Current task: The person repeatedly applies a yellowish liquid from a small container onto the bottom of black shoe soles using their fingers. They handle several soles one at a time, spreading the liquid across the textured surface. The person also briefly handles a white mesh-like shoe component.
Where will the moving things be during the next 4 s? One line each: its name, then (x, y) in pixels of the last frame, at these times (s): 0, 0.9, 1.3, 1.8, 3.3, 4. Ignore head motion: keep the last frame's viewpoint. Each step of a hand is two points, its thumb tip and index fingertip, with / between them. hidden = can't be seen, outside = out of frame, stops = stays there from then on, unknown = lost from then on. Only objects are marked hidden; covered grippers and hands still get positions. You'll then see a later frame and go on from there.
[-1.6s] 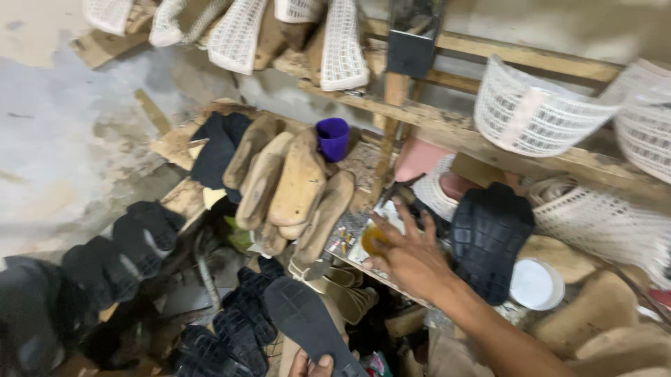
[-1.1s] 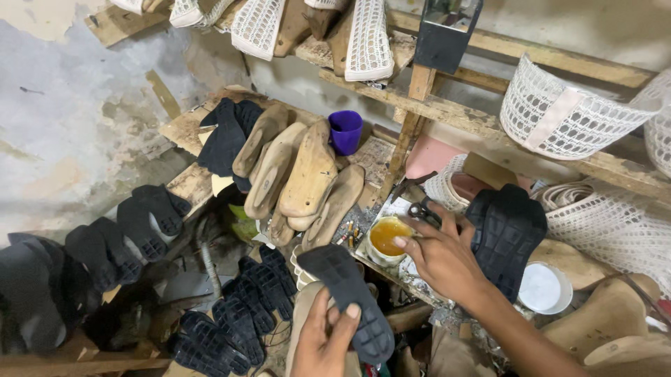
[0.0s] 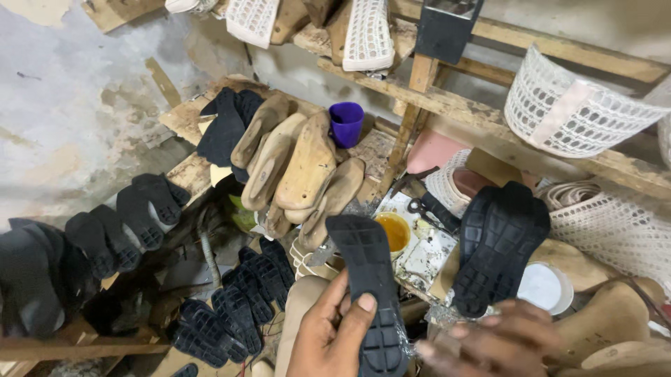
black shoe sole: (370, 293) (327, 279) (392, 241) (405, 345) (379, 322) (360, 322)
left hand: (373, 300)/(371, 259) (375, 306)/(309, 256) (372, 307)/(342, 257) (410, 335)/(400, 283) (363, 347)/(368, 293) (363, 355)/(353, 297)
right hand: (428, 332)/(415, 328) (424, 343)/(412, 332) (459, 329)/(457, 316) (462, 329)/(444, 314) (420, 308)/(389, 283) (419, 323)/(379, 313)

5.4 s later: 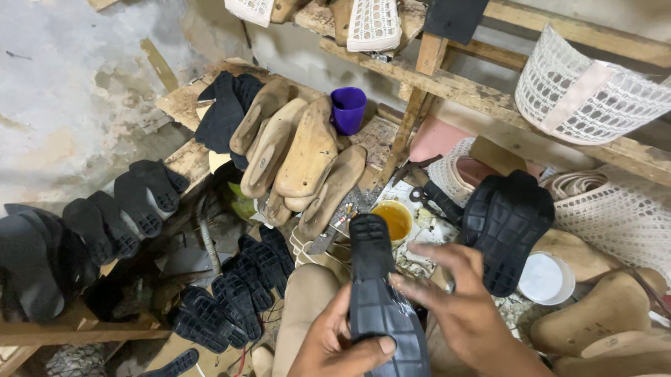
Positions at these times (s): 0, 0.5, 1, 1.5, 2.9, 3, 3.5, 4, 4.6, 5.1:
black shoe sole: (380, 304) (358, 284) (342, 267) (316, 253) (375, 304) (383, 294) (380, 287) (354, 286) (344, 302) (380, 302)
left hand: (388, 341)/(382, 273) (381, 315)/(351, 251) (372, 294)/(327, 239) (348, 276)/(290, 234) (369, 270)/(369, 244) (375, 269)/(375, 250) (375, 297)/(372, 252) (347, 289)/(340, 248) (346, 315)/(329, 262) (380, 322)/(373, 256)
right hand: (428, 303)/(404, 289) (436, 323)/(422, 318) (421, 337)/(407, 323) (393, 331)/(380, 311) (434, 302)/(422, 292) (413, 319)/(419, 259) (444, 288)/(413, 282) (407, 323)/(373, 321) (399, 245)/(390, 248) (436, 282)/(380, 260)

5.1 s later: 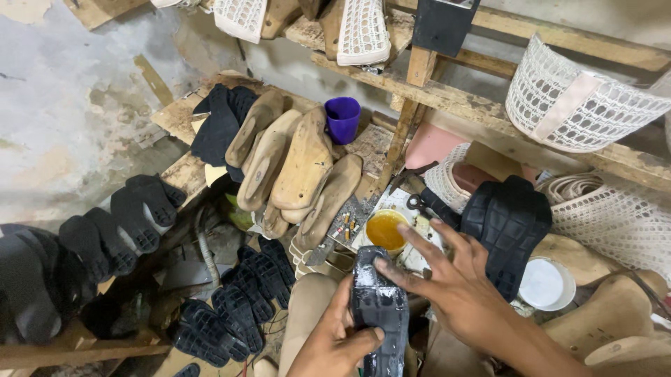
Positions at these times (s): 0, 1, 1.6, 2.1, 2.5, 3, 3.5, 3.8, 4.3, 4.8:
black shoe sole: (380, 314) (317, 303) (117, 240) hidden hidden hidden hidden hidden hidden hidden
black shoe sole: (512, 234) (512, 234) (512, 234) (512, 234) (511, 239) (337, 294) (325, 330) (353, 302) (388, 307) (390, 313)
left hand: (381, 335)/(371, 267) (266, 292)/(308, 271) (85, 231)/(106, 229) (221, 289)/(213, 280) (370, 295)/(370, 279) (354, 297)/(346, 275) (319, 326)/(315, 303) (351, 308)/(354, 280) (379, 306)/(389, 277) (386, 316)/(392, 281)
right hand: (436, 292)/(378, 272) (383, 354)/(332, 365) (502, 300)/(496, 266) (455, 278)/(501, 235) (492, 287)/(540, 247) (433, 294)/(444, 247) (401, 245)/(390, 237) (426, 276)/(397, 263) (436, 319)/(406, 313) (439, 319)/(413, 313)

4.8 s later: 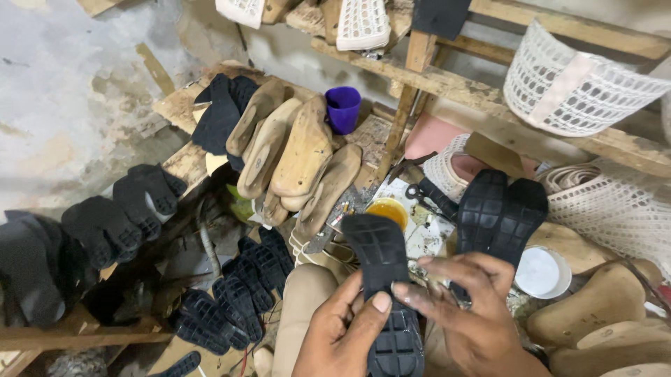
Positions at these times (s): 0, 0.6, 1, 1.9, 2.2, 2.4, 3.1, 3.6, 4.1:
black shoe sole: (386, 293) (322, 266) (420, 230) (366, 295) (338, 308) (342, 310) (374, 317) (353, 321) (357, 296)
left hand: (382, 296)/(389, 265) (373, 289)/(307, 238) (376, 301)/(351, 242) (353, 294)/(351, 270) (339, 316)/(330, 284) (345, 329)/(333, 280) (369, 350)/(371, 286) (351, 314)/(347, 287) (361, 330)/(354, 276)
right hand: (435, 301)/(409, 295) (423, 323)/(405, 318) (467, 310)/(463, 293) (381, 314)/(391, 244) (376, 244)/(379, 210) (399, 231)/(398, 226) (415, 303)/(387, 301) (399, 252)/(390, 223) (405, 266)/(383, 252)

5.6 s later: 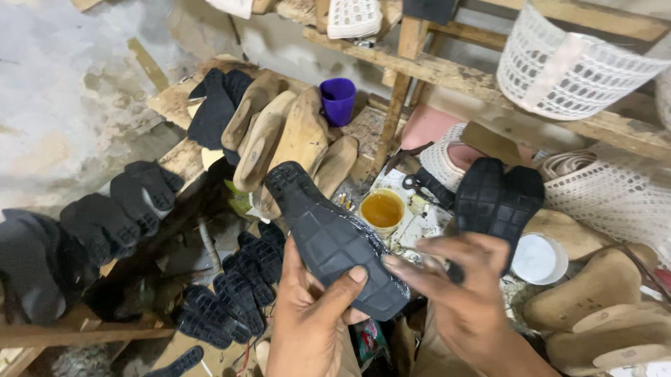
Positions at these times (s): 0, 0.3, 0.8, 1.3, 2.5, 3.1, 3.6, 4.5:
black shoe sole: (335, 241) (309, 235) (277, 210) (311, 280) (355, 270) (334, 271) (336, 294) (346, 289)
left hand: (357, 265)/(321, 213) (341, 255)/(284, 213) (310, 230)/(256, 186) (323, 244)/(321, 220) (360, 281)/(355, 235) (336, 266)/(333, 239) (347, 305)/(340, 266) (296, 265)/(348, 239)
right hand: (427, 280)/(403, 268) (398, 301)/(384, 282) (399, 265)/(387, 238) (398, 224)/(399, 207) (424, 277)/(386, 261) (392, 292)/(355, 288) (396, 227)/(401, 216) (401, 308)/(344, 316)

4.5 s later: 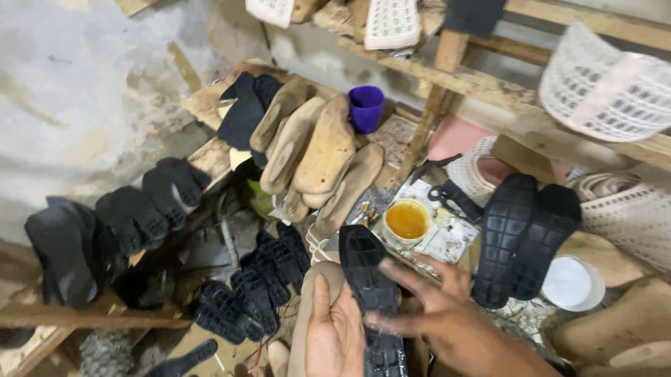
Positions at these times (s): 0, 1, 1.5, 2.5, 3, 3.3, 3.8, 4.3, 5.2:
black shoe sole: (374, 302) (211, 191) (213, 180) (216, 158) stops
black shoe sole: (504, 241) (504, 241) (503, 219) (345, 312) (355, 290) (405, 271) (405, 288) (394, 264) (411, 292)
left hand: (320, 271)/(373, 249) (193, 188)/(198, 197) (240, 222)/(231, 219) (348, 316)/(337, 291) (351, 308)/(359, 290) (396, 292)/(409, 274) (395, 277)/(406, 263) (399, 272)/(391, 247) (415, 298)/(388, 238)
right hand: (424, 323)/(367, 327) (482, 309)/(476, 280) (476, 287)/(525, 239) (412, 251)/(413, 214) (440, 248)/(418, 239) (456, 314)/(428, 286) (452, 321)/(430, 309) (462, 315)/(442, 310) (473, 287)/(443, 280)

